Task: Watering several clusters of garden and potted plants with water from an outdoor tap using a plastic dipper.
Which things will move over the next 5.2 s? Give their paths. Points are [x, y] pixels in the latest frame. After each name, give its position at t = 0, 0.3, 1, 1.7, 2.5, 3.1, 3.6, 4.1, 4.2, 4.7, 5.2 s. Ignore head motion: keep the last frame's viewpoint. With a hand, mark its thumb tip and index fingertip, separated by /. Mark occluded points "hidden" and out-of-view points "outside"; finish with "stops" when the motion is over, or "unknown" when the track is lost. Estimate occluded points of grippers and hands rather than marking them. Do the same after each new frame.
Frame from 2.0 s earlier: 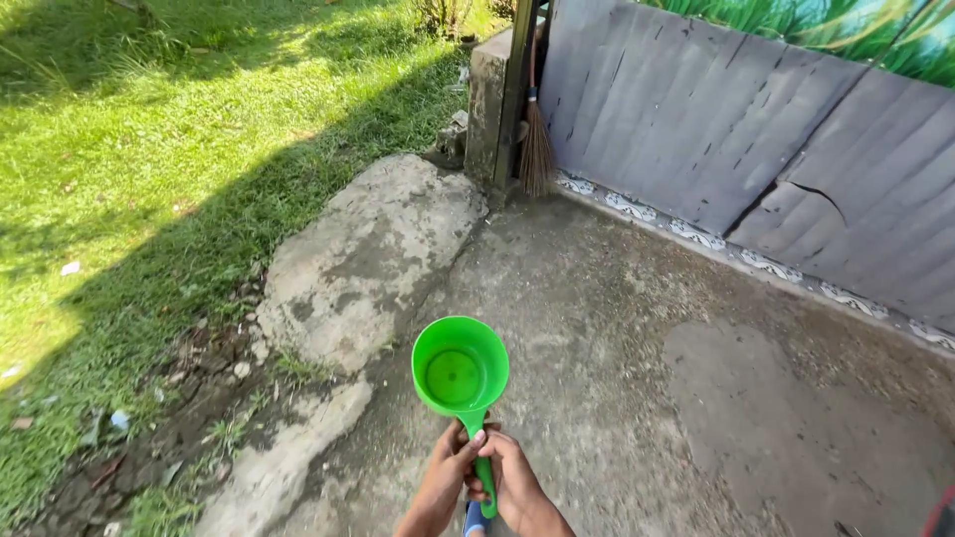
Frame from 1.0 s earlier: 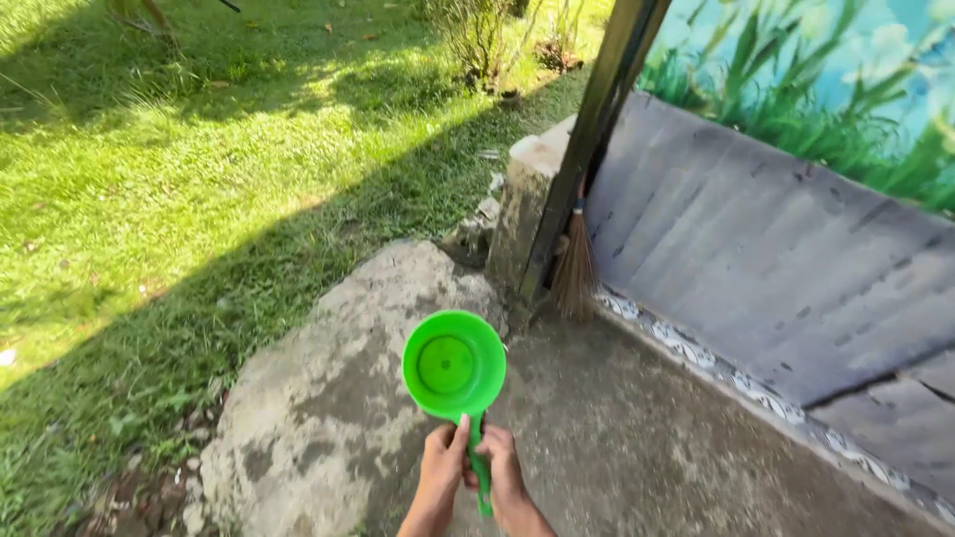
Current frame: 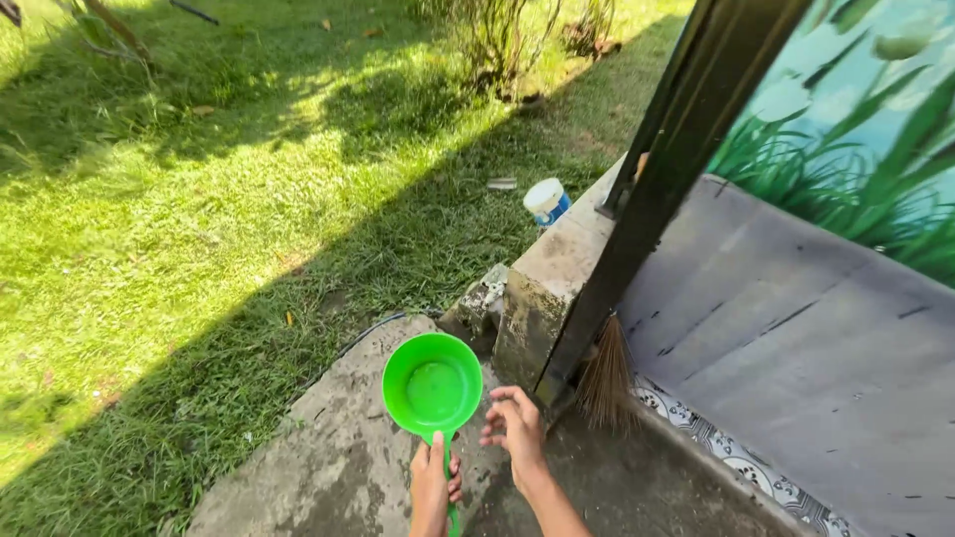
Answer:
green plastic dipper: [433, 386] [433, 315] [442, 311] [466, 320] [474, 321] stops
left hand: [436, 434]/[451, 442] [446, 353]/[449, 360] [451, 333]/[455, 338] [477, 340]/[480, 344] [483, 339]/[484, 342] stops
right hand: [499, 404]/[492, 397] [483, 322]/[478, 320] [495, 290]/[487, 304] [488, 293]/[492, 300] stops

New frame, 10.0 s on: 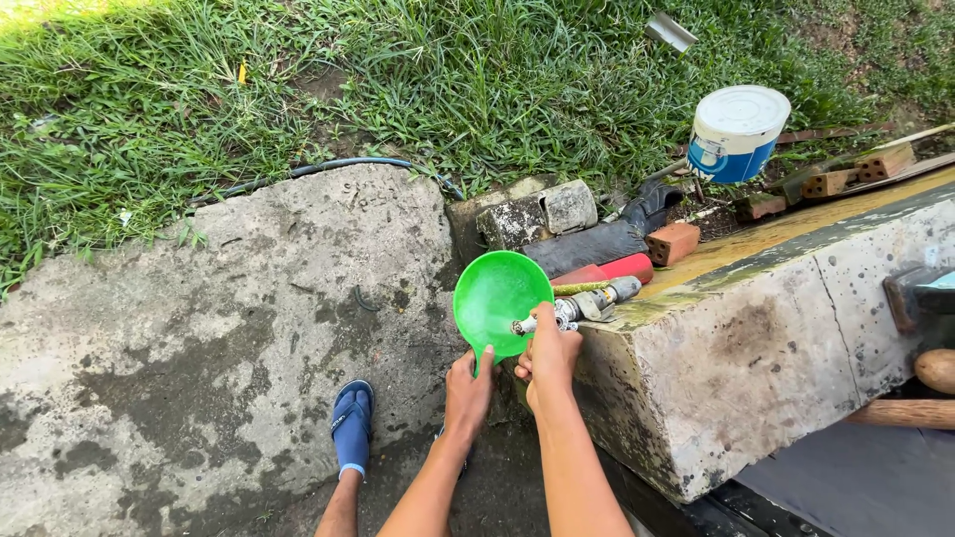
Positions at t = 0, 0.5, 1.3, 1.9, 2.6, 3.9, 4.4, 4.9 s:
green plastic dipper: [503, 306] [496, 303] [496, 310] [494, 312] [495, 312] [497, 318] stops
left hand: [489, 347]/[492, 359] [484, 340]/[487, 367] [482, 346]/[482, 377] [481, 350]/[480, 378] [482, 349]/[479, 379] [482, 356]/[479, 385] stops
right hand: [538, 306]/[537, 336] [540, 306]/[538, 337] [540, 307]/[540, 337] [539, 307]/[539, 337] [541, 306]/[537, 336] [548, 327]/[551, 352] [540, 322]/[555, 308] [549, 304]/[557, 311]

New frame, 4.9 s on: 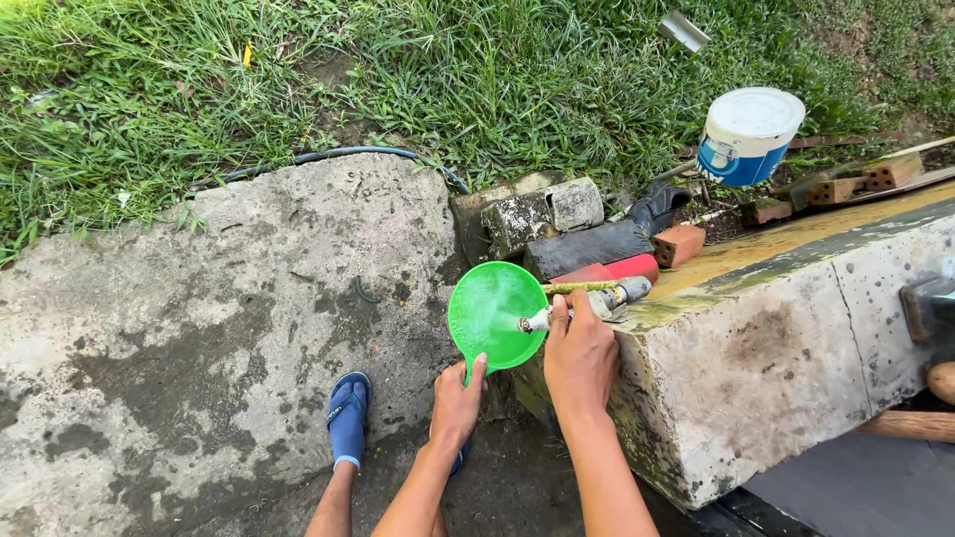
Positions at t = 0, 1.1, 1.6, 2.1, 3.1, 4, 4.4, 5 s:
green plastic dipper: [497, 318] [476, 322] [356, 360] outside hidden hidden hidden hidden
left hand: [483, 355]/[476, 386] [458, 363]/[455, 391] [342, 428]/[368, 464] outside unknown
right hand: [557, 301]/[564, 308] [551, 298]/[572, 311] [426, 394]/[441, 353] outside/[146, 509] unknown

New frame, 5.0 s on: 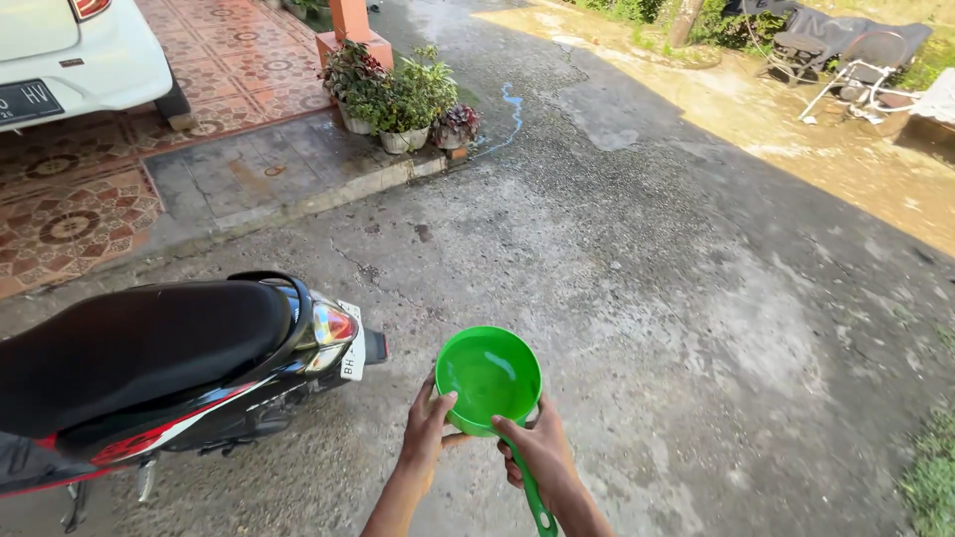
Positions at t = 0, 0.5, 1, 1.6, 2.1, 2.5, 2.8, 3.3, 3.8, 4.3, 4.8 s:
green plastic dipper: [488, 383] [464, 214] [454, 140] [441, 84] [442, 53] [449, 40] [449, 28] [447, 26] [429, 21] [417, 35] [413, 43]
left hand: [452, 395]/[443, 369] [438, 220]/[431, 213] [436, 146]/[430, 144] [421, 80]/[419, 90] [427, 50]/[425, 60] [435, 36]/[430, 43] [438, 25]/[432, 30] [437, 20]/[430, 25] [423, 18]/[413, 25] [421, 37]/[411, 48] [423, 45]/[420, 52]
right hand: [496, 419]/[515, 394] [468, 241]/[494, 218] [467, 163]/[469, 156] [454, 102]/[454, 98] [451, 65]/[452, 64] [457, 52]/[458, 51] [458, 39]/[458, 37] [455, 35]/[456, 39] [438, 26]/[439, 29] [425, 37]/[426, 40] [421, 47]/[423, 51]

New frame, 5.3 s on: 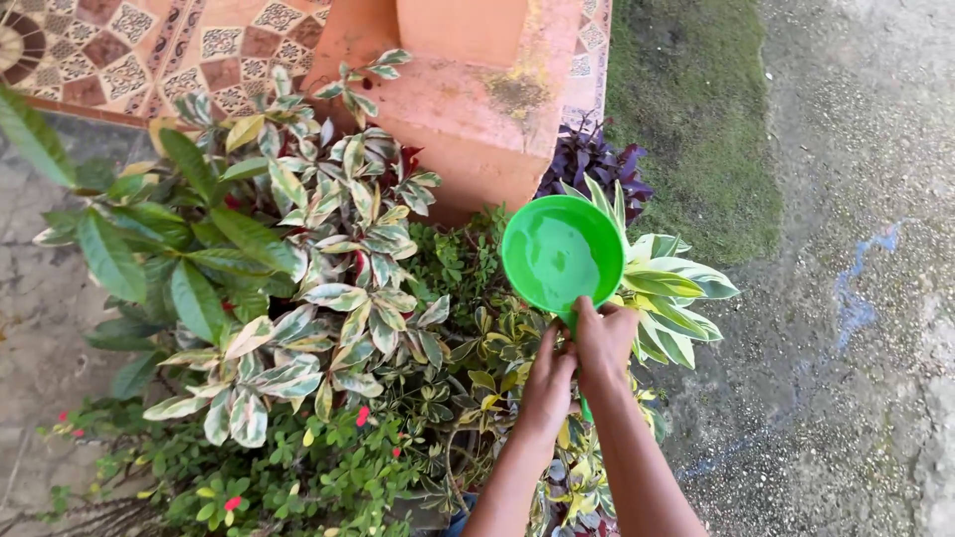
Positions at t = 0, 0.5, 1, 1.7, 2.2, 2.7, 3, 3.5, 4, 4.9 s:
green plastic dipper: [563, 257] [549, 264] [551, 271] [555, 281] [558, 285] [552, 273] [539, 264] [532, 262] [549, 272] [556, 271]
left hand: [570, 351]/[556, 325] [560, 358]/[547, 324] [557, 362]/[544, 327] [562, 376]/[549, 338] [563, 381]/[553, 342] [546, 347]/[519, 321] [534, 332]/[493, 301] [525, 317]/[487, 289] [537, 324]/[492, 292] [538, 323]/[493, 289]
right hand: [581, 297]/[575, 313] [565, 303]/[559, 315] [564, 306]/[562, 323] [570, 318]/[568, 335] [573, 323]/[571, 339] [564, 311]/[563, 328] [553, 305]/[554, 323] [540, 297]/[546, 322] [552, 309]/[551, 331] [559, 309]/[558, 333]

